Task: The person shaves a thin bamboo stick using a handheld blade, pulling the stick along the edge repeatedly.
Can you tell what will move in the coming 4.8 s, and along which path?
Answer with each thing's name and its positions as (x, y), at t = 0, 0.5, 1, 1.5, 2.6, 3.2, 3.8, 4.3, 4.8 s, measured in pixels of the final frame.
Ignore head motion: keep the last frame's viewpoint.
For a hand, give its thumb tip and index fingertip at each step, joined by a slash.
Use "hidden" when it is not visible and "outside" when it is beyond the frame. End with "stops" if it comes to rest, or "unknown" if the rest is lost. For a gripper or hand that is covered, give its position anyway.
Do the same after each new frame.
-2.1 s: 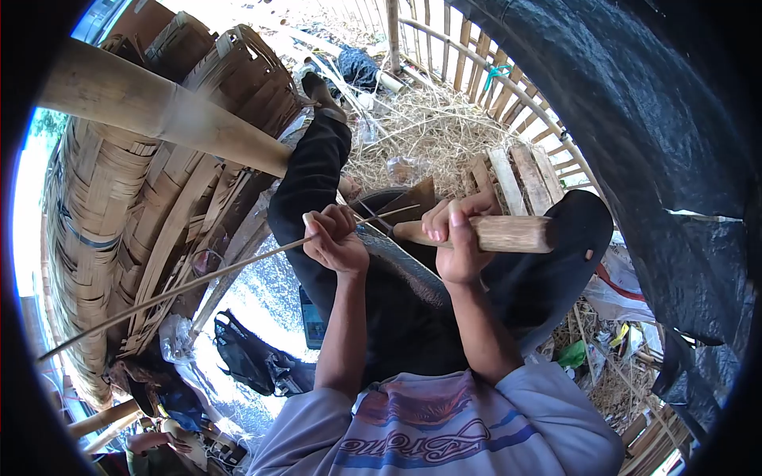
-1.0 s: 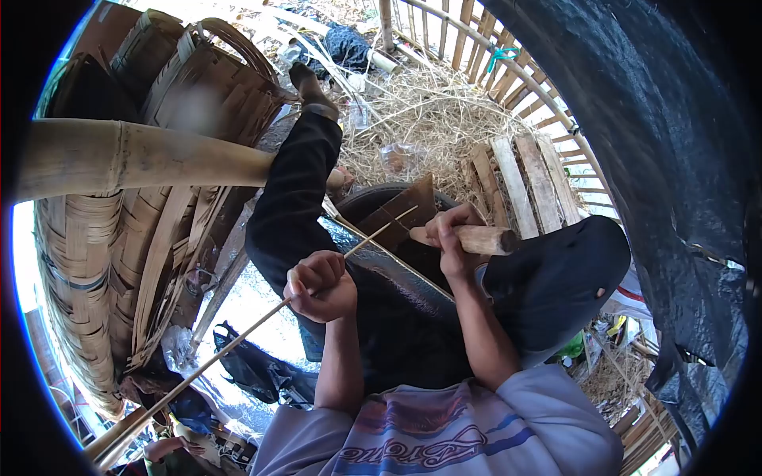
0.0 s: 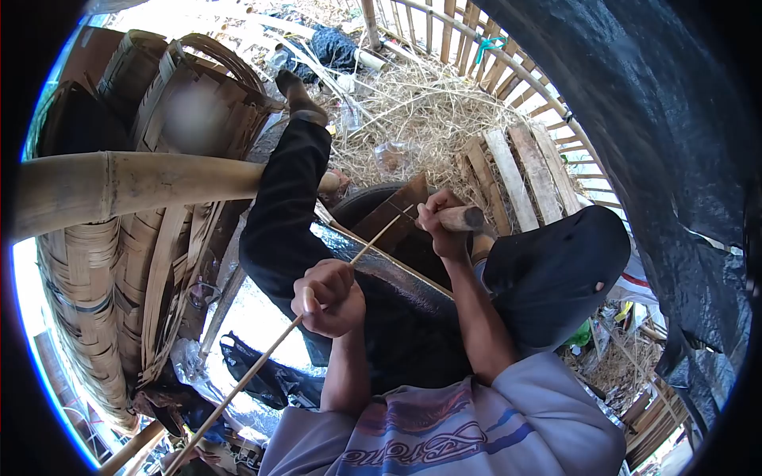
knife with wooden handle: (445, 219) (447, 212) (449, 221) (443, 213) (459, 210) (453, 224) (455, 212) (455, 216) (459, 224)
thin shaved bamboo stick: (294, 324) (288, 317) (288, 322) (307, 324) (292, 309) (282, 308) (286, 311) (282, 315) (277, 324)
left hand: (302, 294)/(324, 300) (298, 291)/(318, 299) (295, 295)/(316, 305) (322, 292)/(338, 301) (301, 281)/(320, 293) (287, 283)/(312, 296) (298, 283)/(318, 297) (293, 287)/(315, 297) (282, 294)/(305, 307)
right hand: (418, 209)/(429, 214) (441, 196)/(441, 202) (426, 212)/(436, 217) (420, 204)/(431, 210) (446, 197)/(452, 204) (429, 211)/(437, 218) (433, 198)/(442, 208) (437, 201)/(445, 210) (437, 207)/(446, 213)

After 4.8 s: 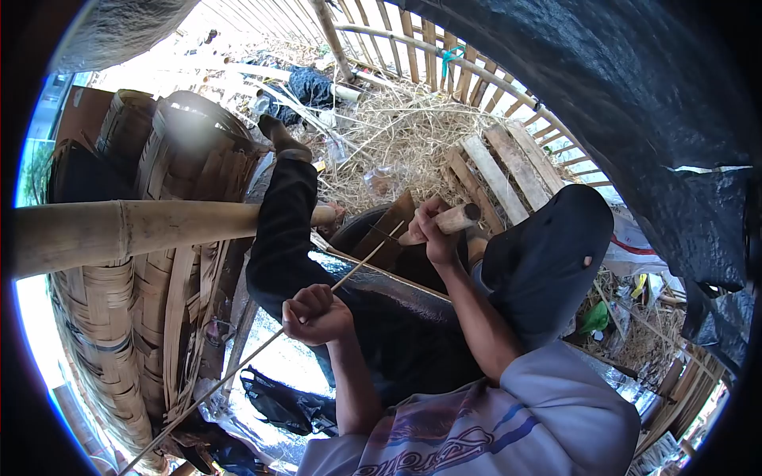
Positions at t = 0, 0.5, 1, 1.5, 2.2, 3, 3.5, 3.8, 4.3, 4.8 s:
knife with wooden handle: (436, 225) (425, 228) (436, 218) (433, 223) (437, 218) (423, 235) (425, 225) (412, 235) (386, 284) (528, 169)
thin shaved bamboo stick: (280, 333) (294, 329) (292, 330) (295, 337) (298, 342) (294, 339) (276, 340) (212, 307) (193, 379) (231, 315)
left hand: (280, 305)/(304, 317) (300, 302)/(323, 311) (298, 304)/(321, 312) (301, 311)/(322, 318) (308, 312)/(328, 323) (307, 307)/(327, 316) (298, 304)/(320, 314) (253, 278)/(278, 290) (195, 398)/(235, 401) (431, 374)/(425, 347)
right hand: (412, 213)/(422, 217) (403, 219)/(415, 224) (415, 210)/(423, 215) (414, 211)/(423, 215) (416, 207)/(425, 212) (400, 226)/(410, 233) (403, 221)/(410, 224) (393, 235)/(401, 233) (378, 292)/(374, 276) (513, 196)/(519, 154)

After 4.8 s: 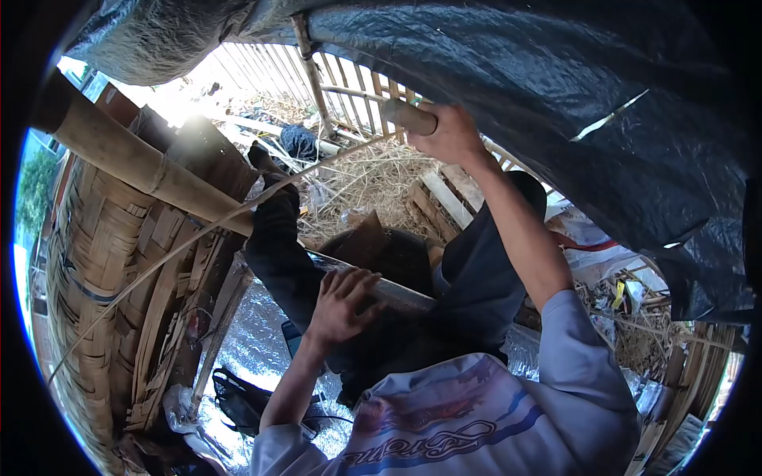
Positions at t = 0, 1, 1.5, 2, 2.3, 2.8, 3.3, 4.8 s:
knife with wooden handle: (419, 121) (548, 163) (579, 297) (615, 414) (629, 451) (615, 457) (633, 401) (569, 322)
thin shaved bamboo stick: (232, 214) (437, 233) (399, 293) (473, 317) (517, 367) (610, 406) (603, 345) hidden
left hand: (382, 306)/(375, 276) (350, 339)/(356, 321) (340, 314)/(346, 295) (297, 239)/(293, 226) (269, 215)/(266, 211) (293, 223)/(293, 218) (310, 247)/(313, 237) (250, 221)/(248, 216)
right hand: (411, 135)/(415, 117) (539, 170)/(546, 153) (567, 300)/(579, 292) (602, 414)/(606, 416) (617, 449)/(620, 453) (607, 460)/(607, 466) (630, 408)/(634, 406) (562, 330)/(572, 326)

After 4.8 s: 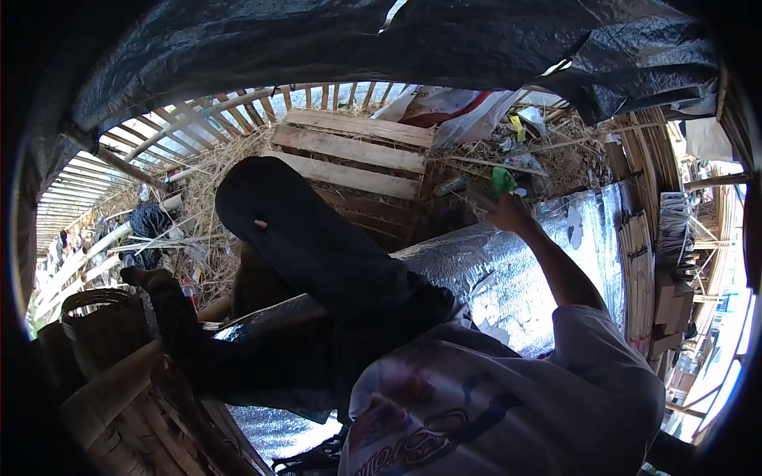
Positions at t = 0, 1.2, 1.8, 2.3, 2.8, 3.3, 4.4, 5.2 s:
knife with wooden handle: (493, 205) (450, 215) (607, 188) (549, 189) (439, 184) (421, 222) (264, 107) (229, 140)
left hand: (166, 359)/(161, 355) (195, 405)/(169, 385) (195, 394)/(176, 370) (190, 372)/(177, 353) (218, 396)/(182, 371) (361, 381)/(353, 371) (146, 323)/(152, 318) (207, 300)/(201, 295)
right hand: (491, 216)/(498, 205) (438, 219)/(443, 200) (608, 161)/(604, 160) (528, 179)/(530, 169) (418, 196)/(418, 181) (396, 241)/(396, 225) (257, 119)/(259, 101) (221, 139)/(226, 136)

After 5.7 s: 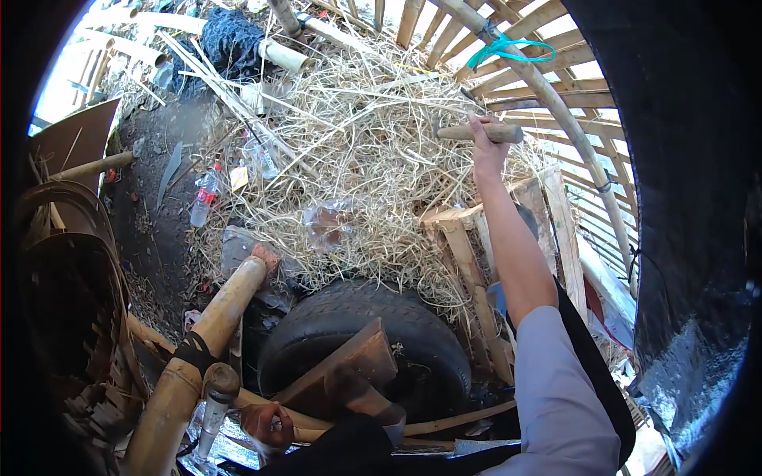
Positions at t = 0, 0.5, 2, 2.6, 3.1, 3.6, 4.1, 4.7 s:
knife with wooden handle: (476, 132) (472, 117) (449, 178) (426, 197) (469, 195) (471, 146) (475, 192) outside
left hand: (279, 410)/(276, 408) (279, 411)/(281, 413) (278, 417)/(281, 415) (277, 413)/(275, 412) (279, 366)/(273, 347) (338, 193)/(337, 182) (389, 118)/(386, 115) unknown
right hand: (474, 117)/(480, 121) (463, 103)/(474, 104) (448, 181)/(462, 180) (424, 207)/(440, 203) (463, 192)/(473, 189) (465, 138)/(476, 137) (475, 203)/(496, 199) unknown

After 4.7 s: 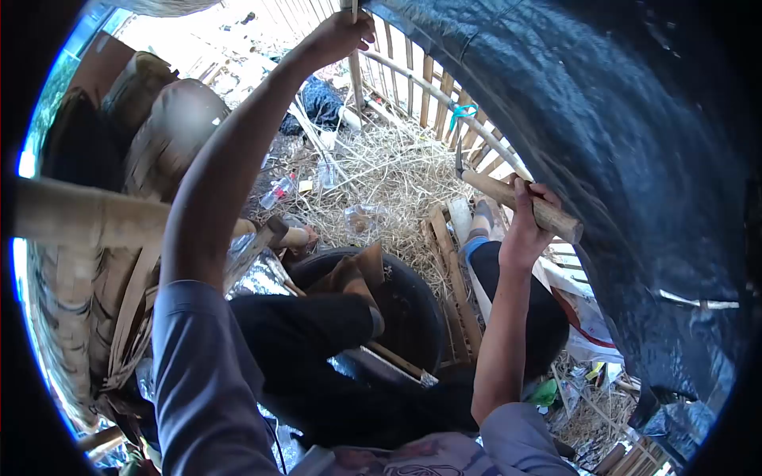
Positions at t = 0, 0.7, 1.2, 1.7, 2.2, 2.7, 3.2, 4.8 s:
knife with wooden handle: (514, 200) (467, 319) (449, 297) (403, 286) (393, 300) (376, 307) (387, 303) (385, 299)
flat tapered bamboo strip: (355, 12) (247, 248) (200, 262) (193, 318) (182, 392) (182, 385) (193, 388) (185, 400)
left hand: (375, 25)/(374, 32) (294, 244)/(302, 235) (229, 237)/(241, 215) (167, 256)/(202, 242) (130, 388)/(169, 392) (133, 402)/(169, 397) (143, 412)/(184, 409) (141, 410)/(181, 408)
right hand: (519, 187)/(532, 188) (478, 297)/(485, 299) (463, 271)/(470, 275) (395, 268)/(403, 274) (381, 281)/(390, 288) (372, 293)/(376, 298) (386, 289)/(390, 292) (382, 285)/(384, 284)

